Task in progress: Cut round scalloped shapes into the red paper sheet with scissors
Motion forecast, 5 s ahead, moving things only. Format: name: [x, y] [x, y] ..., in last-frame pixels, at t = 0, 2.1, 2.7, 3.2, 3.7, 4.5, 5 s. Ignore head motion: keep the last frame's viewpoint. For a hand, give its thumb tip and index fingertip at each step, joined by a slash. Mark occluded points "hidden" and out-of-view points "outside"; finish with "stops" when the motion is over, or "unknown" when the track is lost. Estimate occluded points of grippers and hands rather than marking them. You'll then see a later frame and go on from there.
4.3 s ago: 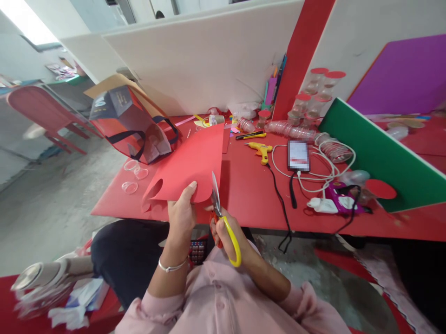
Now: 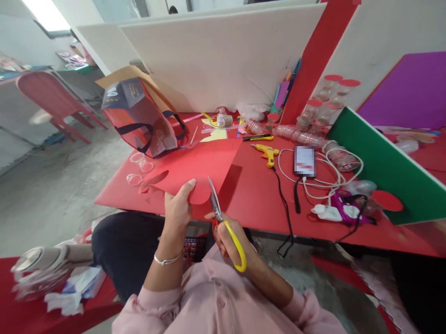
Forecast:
red paper sheet: [199, 167] [201, 172] [200, 173] [201, 176] stops
scissors with yellow and red handles: hidden [220, 224] [215, 220] [202, 223] stops
left hand: [195, 178]/[187, 178] [195, 183]/[184, 182] [188, 182]/[186, 186] [181, 191]/[185, 200] [175, 194]/[181, 205] stops

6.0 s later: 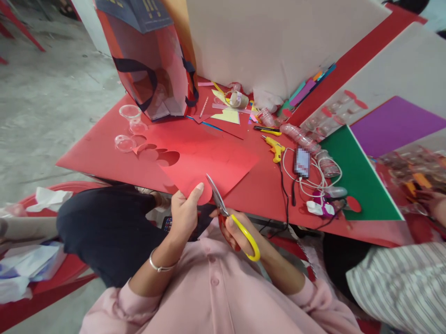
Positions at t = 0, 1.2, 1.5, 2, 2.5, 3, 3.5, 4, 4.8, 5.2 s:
red paper sheet: [204, 156] [203, 158] [203, 162] [250, 153] [235, 164] stops
scissors with yellow and red handles: [226, 214] [225, 216] [226, 219] [272, 239] [230, 238] [223, 224] [216, 214] [212, 213] [216, 216] [216, 215]
small red paper circle: hidden hidden hidden hidden [202, 181] [191, 176] [200, 180] [203, 186] [207, 193] [207, 193]
left hand: [202, 183]/[200, 190] [199, 186]/[198, 195] [202, 184]/[198, 198] [258, 187]/[245, 197] [209, 172]/[198, 176] [197, 165]/[189, 172] [204, 171]/[194, 183] [208, 178]/[198, 190] [214, 186]/[206, 197] [212, 186]/[205, 198]
right hand: [227, 217]/[211, 221] [224, 218]/[209, 222] [230, 225]/[205, 223] [297, 257]/[236, 229] [242, 244]/[203, 238] [229, 216]/[197, 227] [220, 207]/[194, 216] [213, 206]/[195, 230] [218, 211]/[204, 233] [218, 211]/[206, 233]

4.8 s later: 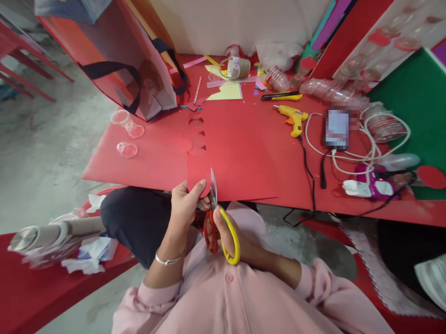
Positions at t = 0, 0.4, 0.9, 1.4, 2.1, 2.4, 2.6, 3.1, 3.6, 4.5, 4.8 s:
right hand: [216, 207]/[207, 229] [216, 207]/[209, 229] [216, 208]/[211, 228] [217, 211]/[210, 229] [218, 210]/[212, 229] [217, 210]/[211, 227] [217, 208]/[211, 226] [215, 211]/[211, 225] [215, 209]/[207, 219] [217, 209]/[213, 222] [217, 209]/[210, 221]

